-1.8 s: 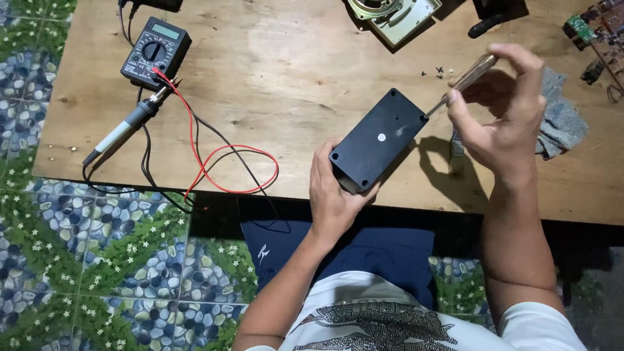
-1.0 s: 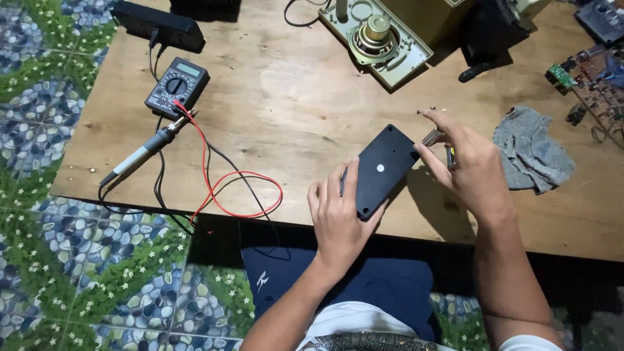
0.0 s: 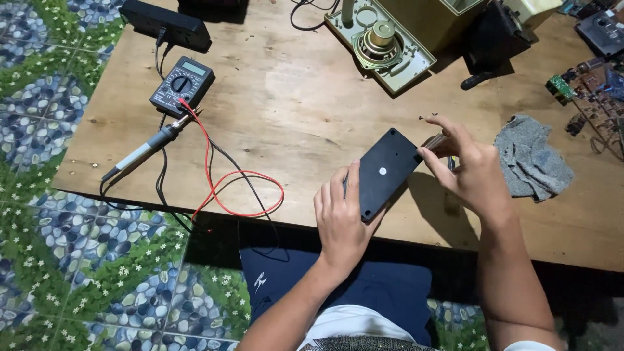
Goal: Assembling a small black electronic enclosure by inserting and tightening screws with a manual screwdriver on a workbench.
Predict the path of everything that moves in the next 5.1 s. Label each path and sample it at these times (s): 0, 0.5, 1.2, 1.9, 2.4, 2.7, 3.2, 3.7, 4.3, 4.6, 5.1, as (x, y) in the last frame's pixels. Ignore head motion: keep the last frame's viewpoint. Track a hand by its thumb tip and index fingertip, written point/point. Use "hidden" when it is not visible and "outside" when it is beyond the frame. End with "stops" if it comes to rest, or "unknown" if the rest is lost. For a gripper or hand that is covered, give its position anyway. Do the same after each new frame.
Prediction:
right hand: (424, 150)/(426, 121) (427, 146)/(429, 117) (425, 146)/(430, 115) (418, 142)/(439, 140) (421, 145)/(436, 141) (416, 145)/(434, 140) (418, 146)/(433, 140) (418, 146)/(434, 139) (418, 145)/(434, 140) (419, 147)/(435, 141) (417, 157)/(431, 137)

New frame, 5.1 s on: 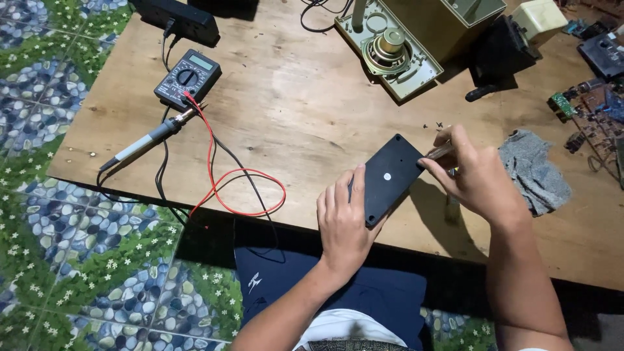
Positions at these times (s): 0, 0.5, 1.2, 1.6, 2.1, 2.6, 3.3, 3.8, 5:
right hand: (422, 165)/(437, 146) (421, 166)/(436, 150) (422, 161)/(437, 153) (420, 163)/(433, 157) (422, 163)/(433, 156) (423, 160)/(438, 153) (449, 126)/(437, 158) (452, 121)/(453, 158) (417, 160)/(440, 142)

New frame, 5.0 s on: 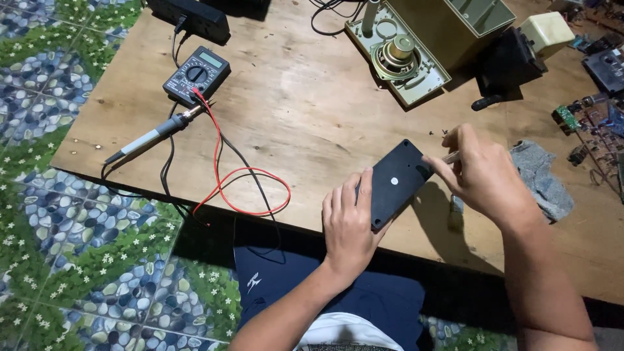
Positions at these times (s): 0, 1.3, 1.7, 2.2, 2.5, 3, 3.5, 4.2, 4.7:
black plastic enclosure: (397, 182) (398, 182) (397, 182) (397, 182) (398, 182) (399, 183) (399, 182) (382, 168) (381, 160)
clear-handled screwdriver: (449, 159) (450, 157) (450, 157) (453, 157) (455, 157) (452, 158) (455, 156) (425, 137) (423, 130)
left hand: (396, 210)/(367, 169) (396, 212)/(368, 168) (396, 212)/(368, 169) (393, 214)/(369, 169) (395, 214)/(368, 169) (402, 210)/(370, 170) (399, 209)/(370, 170) (388, 195)/(356, 158) (388, 188)/(354, 149)
right hand: (424, 165)/(448, 148) (429, 166)/(449, 149) (428, 166)/(449, 146) (437, 165)/(445, 152) (438, 162)/(448, 149) (429, 171)/(447, 140) (442, 166)/(446, 144) (410, 138)/(427, 126) (407, 134)/(419, 123)

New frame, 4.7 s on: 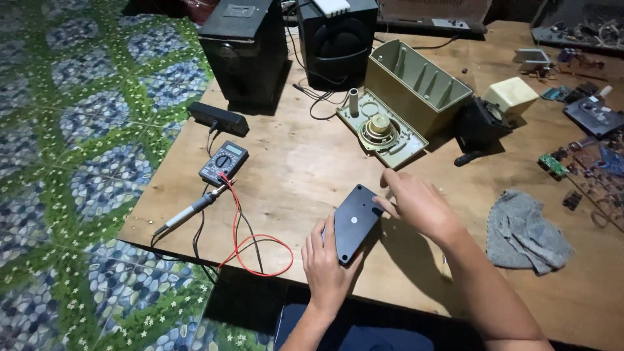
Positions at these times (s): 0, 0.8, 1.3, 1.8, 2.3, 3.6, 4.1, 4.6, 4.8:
black plastic enclosure: (355, 221) (352, 214) (344, 212) (346, 211) (349, 213) (355, 220) stops
clear-handled screwdriver: (389, 194) (378, 182) (373, 184) (373, 182) (374, 185) (379, 192) stops
left hand: (365, 244)/(332, 214) (363, 233)/(328, 214) (356, 234)/(325, 209) (355, 234)/(327, 211) (359, 237)/(330, 213) (367, 250)/(336, 204) stops
right hand: (376, 198)/(386, 189) (372, 189)/(377, 179) (371, 186)/(373, 179) (372, 185)/(375, 181) (372, 192)/(377, 185) (370, 193)/(382, 187) (372, 192)/(387, 188) (372, 192)/(378, 187) (375, 199)/(376, 188)

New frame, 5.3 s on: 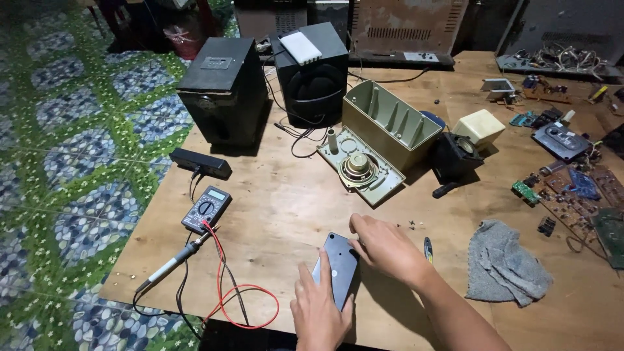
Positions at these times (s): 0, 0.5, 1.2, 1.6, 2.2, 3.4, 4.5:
black plastic enclosure: (340, 265) (340, 265) (339, 265) (339, 264) (329, 274) stops
clear-handled screwdriver: (356, 237) (355, 237) (354, 238) (355, 241) (358, 245) (347, 220) (334, 225)
left hand: (352, 295)/(321, 250) (353, 293)/(322, 248) (353, 292)/(321, 248) (351, 290)/(322, 247) (346, 297)/(296, 264) (343, 298)/(303, 281) (344, 298)/(304, 278)
right hand: (352, 241)/(360, 235) (353, 240)/(358, 237) (353, 241)/(353, 232) (354, 237)/(353, 221) (358, 249)/(359, 240) (347, 217)/(346, 201) (328, 232)/(331, 221)

